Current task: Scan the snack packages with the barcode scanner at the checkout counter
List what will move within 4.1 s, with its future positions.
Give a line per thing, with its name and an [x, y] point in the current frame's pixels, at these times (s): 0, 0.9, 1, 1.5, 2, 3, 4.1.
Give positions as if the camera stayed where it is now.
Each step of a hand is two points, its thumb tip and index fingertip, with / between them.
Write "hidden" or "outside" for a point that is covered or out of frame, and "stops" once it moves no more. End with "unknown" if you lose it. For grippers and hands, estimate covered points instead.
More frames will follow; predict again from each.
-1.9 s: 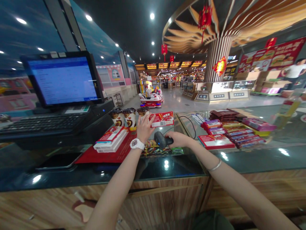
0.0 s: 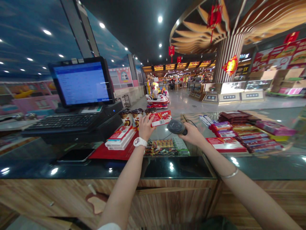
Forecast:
black handheld barcode scanner: [177, 128] [167, 141] [167, 141] [170, 141] stops
red snack box with barcode: [161, 118] [167, 118] [168, 118] [170, 119] [175, 119] [223, 136] [220, 138]
left hand: [154, 127]/[155, 115] [159, 126]/[161, 115] [160, 126]/[161, 115] [162, 127]/[163, 115] [165, 125]/[166, 111] [219, 139]/[216, 130] [214, 146]/[210, 138]
right hand: [180, 135]/[179, 130] [172, 147]/[166, 139] [171, 148]/[166, 139] [179, 128]/[177, 119] [185, 126]/[183, 113] [242, 140]/[237, 130] [246, 146]/[237, 140]

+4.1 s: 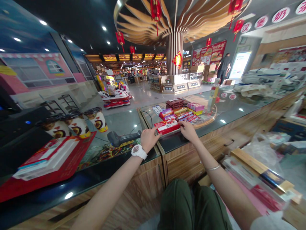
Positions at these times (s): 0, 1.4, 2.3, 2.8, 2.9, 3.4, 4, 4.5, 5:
red snack box with barcode: [45, 152] [45, 152] [45, 152] [45, 152] [45, 152] [26, 166] [26, 168] [56, 148] [106, 122]
left hand: [161, 134]/[158, 128] [162, 132]/[160, 122] [89, 153]/[87, 141] [60, 162]/[56, 151] [58, 162]/[52, 152] [62, 164]/[56, 158] [61, 163]/[65, 158] [74, 153]/[82, 144] [105, 130]/[113, 125]
right hand: [182, 127]/[176, 124] [173, 130]/[170, 122] [105, 149]/[96, 138] [77, 159]/[62, 150] [75, 158]/[60, 151] [75, 159]/[60, 155] [71, 157]/[67, 159] [84, 146]/[81, 148] [127, 117]/[129, 112]

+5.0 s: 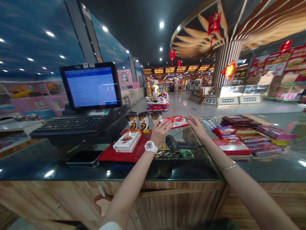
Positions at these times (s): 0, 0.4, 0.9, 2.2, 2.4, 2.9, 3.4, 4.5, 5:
black handheld barcode scanner: [176, 144] [176, 144] [176, 144] [176, 144] [176, 144] [175, 143] [175, 143] [187, 140] [187, 140]
red snack box with barcode: [175, 122] [178, 125] [178, 126] [176, 126] [175, 125] [174, 126] [173, 126] [169, 125] [170, 125]
left hand: [168, 128]/[173, 125] [169, 131]/[175, 126] [171, 134]/[173, 125] [167, 133]/[171, 125] [166, 133]/[170, 125] [166, 133]/[169, 125] [165, 133]/[168, 125] [162, 132]/[164, 125] [162, 133]/[165, 125]
right hand: [187, 121]/[186, 117] [185, 127]/[187, 117] [184, 128]/[186, 116] [183, 131]/[184, 117] [182, 138]/[180, 124] [179, 151]/[174, 141] [181, 150]/[176, 143] [189, 145]/[191, 144] [188, 145]/[190, 143]

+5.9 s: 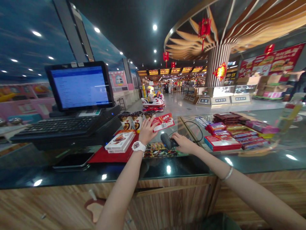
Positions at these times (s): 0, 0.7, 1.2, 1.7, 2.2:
black handheld barcode scanner: [169, 141] [162, 140] [167, 138] stops
red snack box with barcode: [163, 122] [162, 121] [169, 121] [196, 128] [218, 133]
left hand: [157, 131]/[159, 123] [157, 130]/[158, 122] [164, 131]/[165, 122] [188, 138]/[190, 128] [212, 143]/[213, 132]
right hand: [177, 147]/[171, 141] [166, 146]/[162, 138] [184, 132]/[181, 122] [207, 138]/[203, 127] [234, 140]/[228, 133]

